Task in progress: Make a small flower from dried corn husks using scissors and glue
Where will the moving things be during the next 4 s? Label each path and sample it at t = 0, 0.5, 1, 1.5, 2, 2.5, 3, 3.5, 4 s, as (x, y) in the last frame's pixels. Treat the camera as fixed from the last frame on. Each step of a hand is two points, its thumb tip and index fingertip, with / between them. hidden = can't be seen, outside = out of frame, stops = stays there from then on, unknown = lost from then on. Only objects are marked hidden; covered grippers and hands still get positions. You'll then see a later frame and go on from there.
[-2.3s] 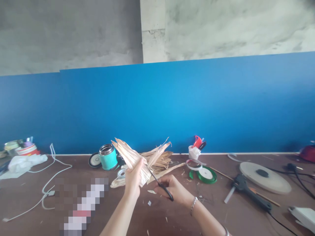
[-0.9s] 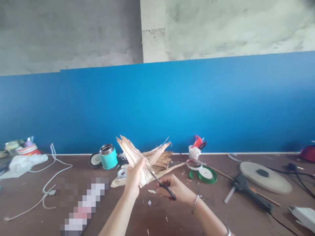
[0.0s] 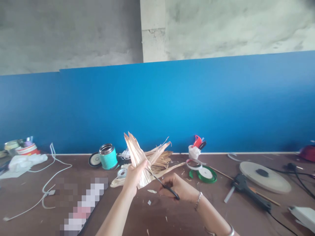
black-handled scissors: (163, 184) (162, 187) (162, 187) (162, 186) (162, 186) (162, 186) (161, 187) (161, 187) (166, 174)
small bunch of pale corn husks: (138, 158) (134, 158) (133, 158) (131, 158) (130, 160) (130, 161) (130, 163) (131, 164) (139, 165)
left hand: (147, 160)/(146, 162) (142, 158)/(141, 158) (143, 158)/(142, 158) (141, 158)/(141, 158) (142, 158)/(142, 158) (141, 159)/(142, 159) (141, 160)/(142, 160) (140, 161)/(142, 161) (148, 162)/(149, 164)
right hand: (159, 194)/(160, 196) (157, 197)/(158, 197) (158, 198)/(157, 196) (158, 194)/(157, 195) (158, 193)/(155, 193) (156, 193)/(154, 193) (158, 192)/(154, 193) (161, 193)/(158, 193) (157, 181)/(162, 173)

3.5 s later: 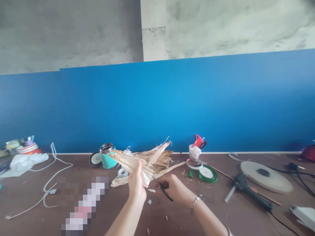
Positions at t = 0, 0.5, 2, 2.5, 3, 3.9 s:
black-handled scissors: (161, 186) (167, 174) (165, 185) stops
small bunch of pale corn husks: (131, 163) (139, 165) hidden (136, 158) (141, 159) (140, 159)
left hand: (140, 160)/(142, 160) (149, 162)/(149, 163) unknown
right hand: (161, 193)/(158, 192) (157, 181)/(162, 173) (165, 194)/(160, 192) (166, 195)/(159, 193) (162, 196)/(159, 193) (160, 195)/(159, 194)

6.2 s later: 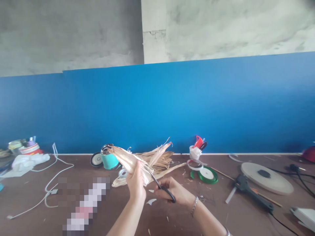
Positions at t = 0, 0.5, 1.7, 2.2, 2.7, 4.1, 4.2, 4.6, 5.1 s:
black-handled scissors: (159, 186) (159, 186) (163, 186) (165, 189) (165, 191) (164, 190) (164, 190) stops
small bunch of pale corn husks: (131, 163) (131, 162) (138, 157) (138, 158) (135, 158) (134, 159) (133, 159) (132, 159) (130, 161)
left hand: (139, 161)/(141, 162) (140, 160)/(140, 161) (147, 159)/(145, 160) (145, 160)/(144, 161) (144, 159)/(143, 160) (142, 160)/(142, 160) (141, 160)/(141, 160) (140, 159)/(140, 160) (139, 159)/(139, 160)
right hand: (154, 193)/(156, 195) (154, 193)/(157, 194) (162, 195)/(161, 196) (164, 199)/(162, 198) (164, 199)/(160, 199) (163, 198)/(160, 198) (162, 197)/(159, 198) (161, 196)/(159, 197) (159, 197)/(157, 198)

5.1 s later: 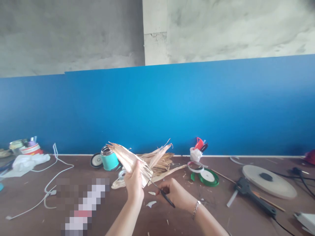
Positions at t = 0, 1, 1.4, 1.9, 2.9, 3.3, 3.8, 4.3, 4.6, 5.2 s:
black-handled scissors: (161, 191) (158, 193) (157, 194) (156, 195) (159, 193) (160, 190) (158, 197) stops
small bunch of pale corn husks: (130, 162) (127, 165) (127, 166) (128, 166) (130, 162) (131, 159) (136, 167) stops
left hand: (139, 160)/(139, 161) (136, 162)/(137, 162) (135, 162)/(136, 162) (135, 163)/(136, 164) (137, 161)/(137, 163) (139, 160)/(138, 161) (141, 165)/(144, 165) (143, 166)/(145, 167) stops
right hand: (158, 199)/(157, 200) (156, 199)/(152, 199) (156, 199)/(152, 200) (153, 199)/(152, 202) (155, 203)/(154, 201) (157, 202)/(157, 200) (153, 201)/(152, 198) (153, 200)/(145, 193) (152, 200)/(145, 191) (153, 200)/(148, 196)

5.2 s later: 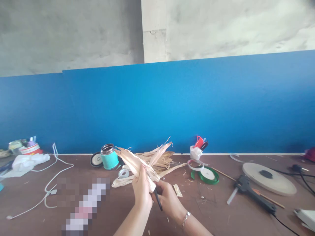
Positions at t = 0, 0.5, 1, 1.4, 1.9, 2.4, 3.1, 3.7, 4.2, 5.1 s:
black-handled scissors: (157, 196) (166, 190) (166, 175) (164, 177) (164, 188) (165, 188) (165, 187) (166, 188) (166, 189) (166, 178)
small bunch of pale corn husks: (137, 166) (128, 164) (142, 164) (141, 164) (135, 162) (141, 162) (143, 162) (144, 163) (143, 163) (134, 162)
left hand: (143, 164)/(145, 166) (134, 161)/(136, 162) (152, 165)/(152, 168) (149, 164)/(149, 166) (142, 162)/(141, 163) (148, 163)/(148, 166) (149, 165)/(147, 165) (150, 165)/(150, 165) (148, 164)/(147, 165) (142, 161)/(142, 165)
right hand: (153, 198)/(148, 194) (162, 200)/(159, 193) (157, 180)/(162, 175) (156, 184)/(160, 178) (162, 201)/(160, 196) (160, 197)/(160, 196) (161, 196)/(161, 197) (162, 196)/(162, 198) (162, 198)/(162, 198) (159, 184)/(161, 177)

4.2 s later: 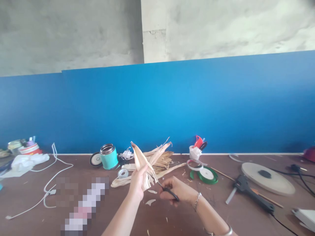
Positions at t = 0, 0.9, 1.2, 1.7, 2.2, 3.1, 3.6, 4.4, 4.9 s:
black-handled scissors: (165, 189) (165, 178) (167, 175) (161, 180) (169, 179) (164, 180) (164, 181) (172, 168) (169, 171)
small bunch of pale corn husks: (142, 163) (134, 162) (135, 159) (140, 157) (141, 156) (142, 157) (142, 156) (153, 162) (147, 159)
left hand: (147, 164)/(146, 165) (141, 161)/(141, 165) (146, 163)/(143, 167) (149, 162)/(146, 166) (151, 161)/(149, 162) (150, 162)/(149, 163) (151, 162)/(149, 165) (165, 177)/(162, 170) (151, 164)/(151, 171)
right hand: (161, 198)/(161, 197) (158, 184)/(161, 177) (164, 179)/(164, 174) (156, 186)/(155, 183) (162, 187)/(163, 183) (157, 188)/(159, 186) (158, 186)/(159, 187) (162, 173)/(169, 171) (161, 174)/(165, 172)

